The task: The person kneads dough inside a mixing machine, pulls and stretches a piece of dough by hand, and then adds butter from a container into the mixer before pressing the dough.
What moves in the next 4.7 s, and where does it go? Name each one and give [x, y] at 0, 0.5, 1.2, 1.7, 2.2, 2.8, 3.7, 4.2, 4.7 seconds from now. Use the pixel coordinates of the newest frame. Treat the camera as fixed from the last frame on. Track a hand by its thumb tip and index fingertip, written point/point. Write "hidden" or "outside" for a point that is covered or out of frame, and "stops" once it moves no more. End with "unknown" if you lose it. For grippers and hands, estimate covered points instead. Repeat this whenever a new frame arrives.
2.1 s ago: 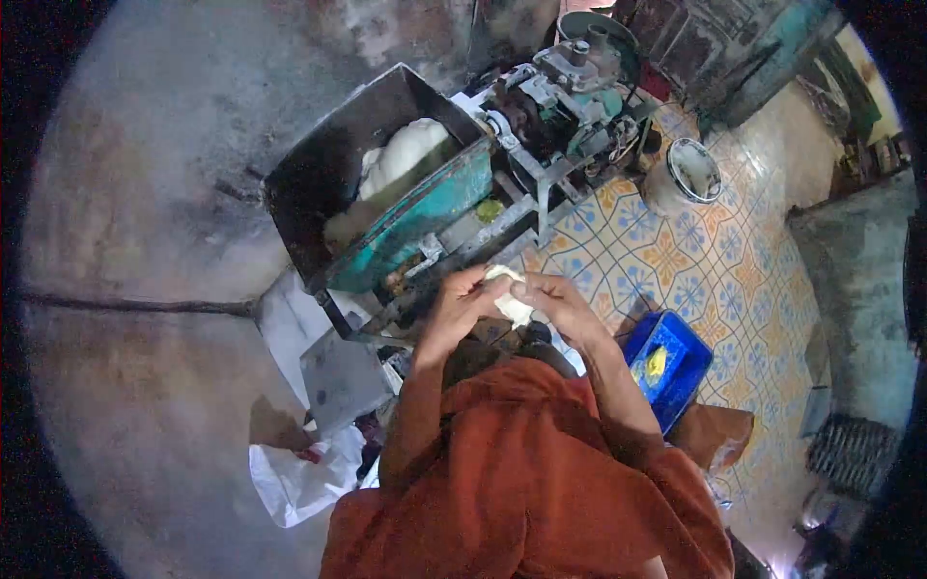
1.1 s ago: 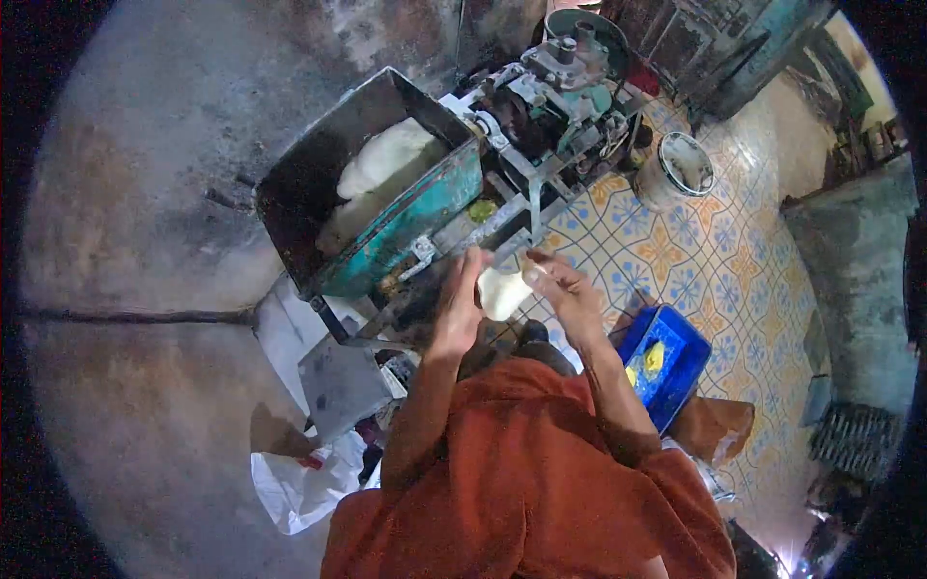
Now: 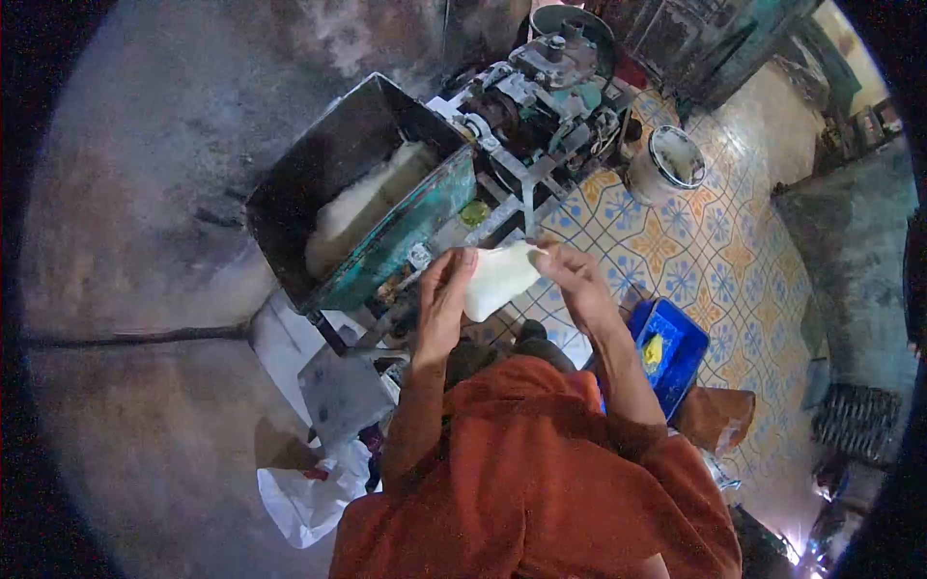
small piece of white dough: [498, 278] [527, 285] [519, 281] [519, 266] [526, 279] [536, 246] [362, 159] hidden hidden
left hand: [471, 247]/[487, 258] [463, 281]/[462, 241] [489, 257]/[489, 266] [479, 254]/[485, 257] [511, 269]/[513, 268] [482, 224]/[502, 228] [363, 178]/[343, 141] [529, 178]/[513, 174] [641, 355]/[637, 345]
right hand: [537, 259]/[531, 269] [590, 221]/[515, 252] [535, 237]/[534, 238] [551, 227]/[535, 233] [534, 232]/[532, 242] [568, 200]/[555, 203] [583, 295]/[597, 293] [600, 417]/[595, 419] [639, 397]/[634, 400]

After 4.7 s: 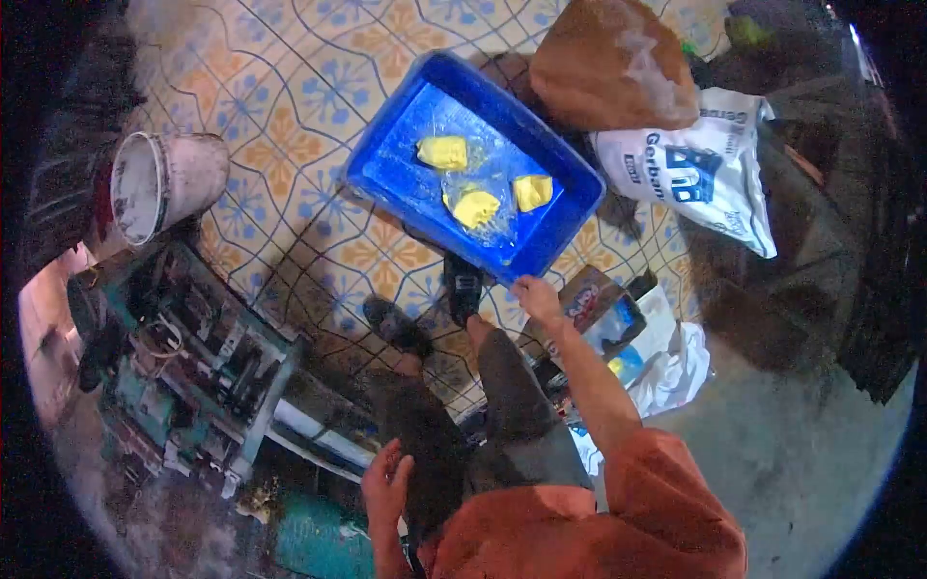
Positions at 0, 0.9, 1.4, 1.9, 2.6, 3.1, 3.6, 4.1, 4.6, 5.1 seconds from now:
small lump of yellow butter: hidden [482, 208] [464, 229] [413, 330] outside outside outside [281, 577] hidden hidden
left hand: [413, 458]/[399, 442] [334, 353]/[334, 351] [337, 379]/[336, 376] [394, 459]/[399, 458] [434, 568]/[434, 562] outside outside outside stops
right hand: [513, 282]/[517, 280] [478, 202]/[490, 194] [468, 215]/[465, 218] [403, 312]/[401, 308] outside/[340, 578] outside outside outside/[277, 574] [318, 567]/[316, 565] [300, 578]/[296, 569]

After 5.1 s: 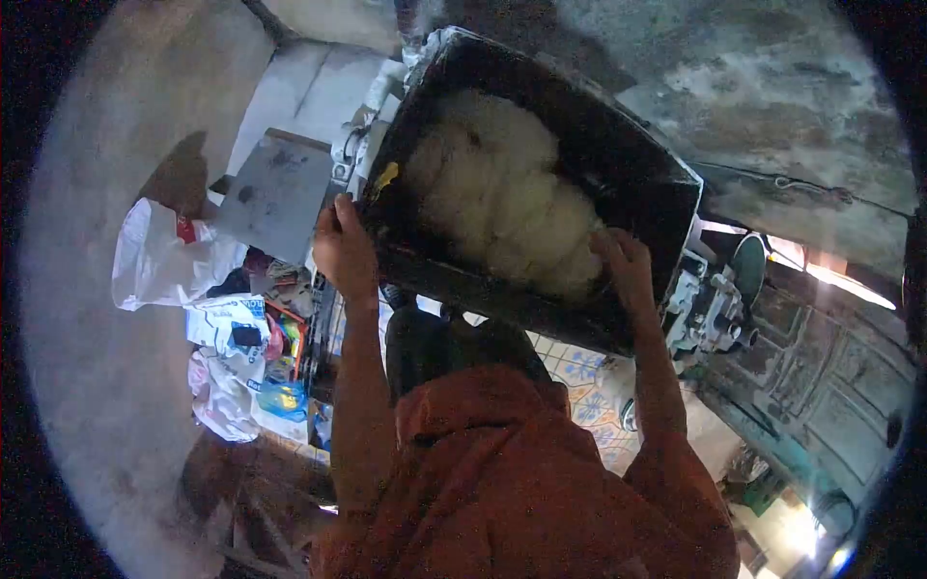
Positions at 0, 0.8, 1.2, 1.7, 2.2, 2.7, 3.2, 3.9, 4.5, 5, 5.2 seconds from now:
right hand: [599, 235]/[597, 232] [365, 186]/[375, 172] [374, 184]/[391, 174] [600, 208]/[600, 198] [532, 199]/[537, 176] [539, 189]/[552, 170] [493, 211]/[502, 187] [630, 234]/[632, 222] [530, 255]/[530, 232] [617, 226]/[630, 203] [601, 232]/[611, 213]

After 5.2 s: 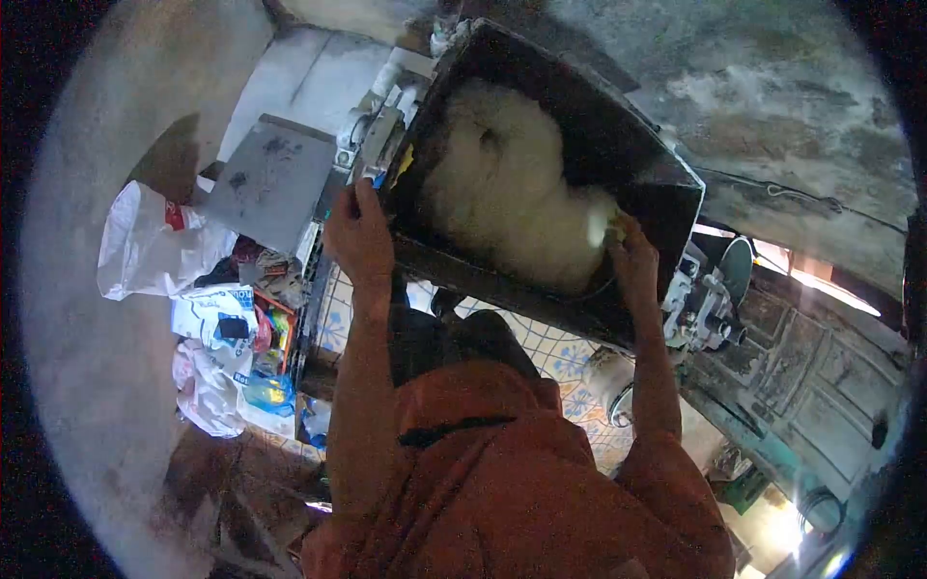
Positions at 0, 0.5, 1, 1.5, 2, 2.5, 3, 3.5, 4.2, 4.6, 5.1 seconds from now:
dab of yellow butter: [406, 159] [406, 159] [406, 159] [496, 185] [579, 215] hidden hidden hidden hidden hidden hidden
right hand: [612, 229]/[621, 211] [511, 186]/[532, 160] [532, 202]/[532, 190] [395, 149]/[395, 146] [582, 214]/[582, 195] [596, 232]/[604, 220] [592, 279]/[597, 267] [623, 261]/[628, 245] [584, 245]/[593, 221] [501, 216]/[520, 178] [577, 226]/[578, 215]

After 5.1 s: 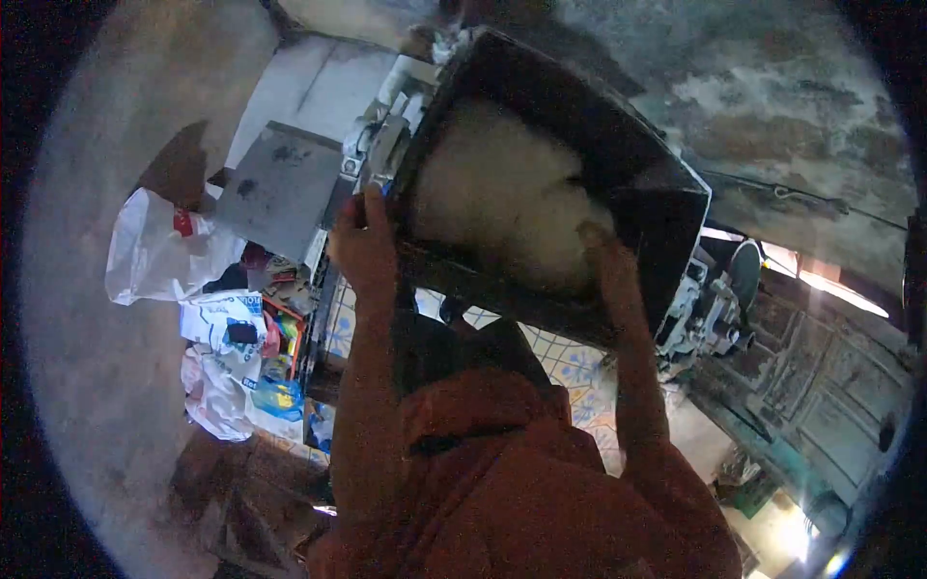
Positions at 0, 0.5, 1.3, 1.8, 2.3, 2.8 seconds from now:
right hand: [582, 235]/[583, 223] [641, 258]/[650, 240] [621, 233]/[633, 212] [551, 256]/[548, 224] [612, 242]/[615, 229] [471, 172]/[461, 178]

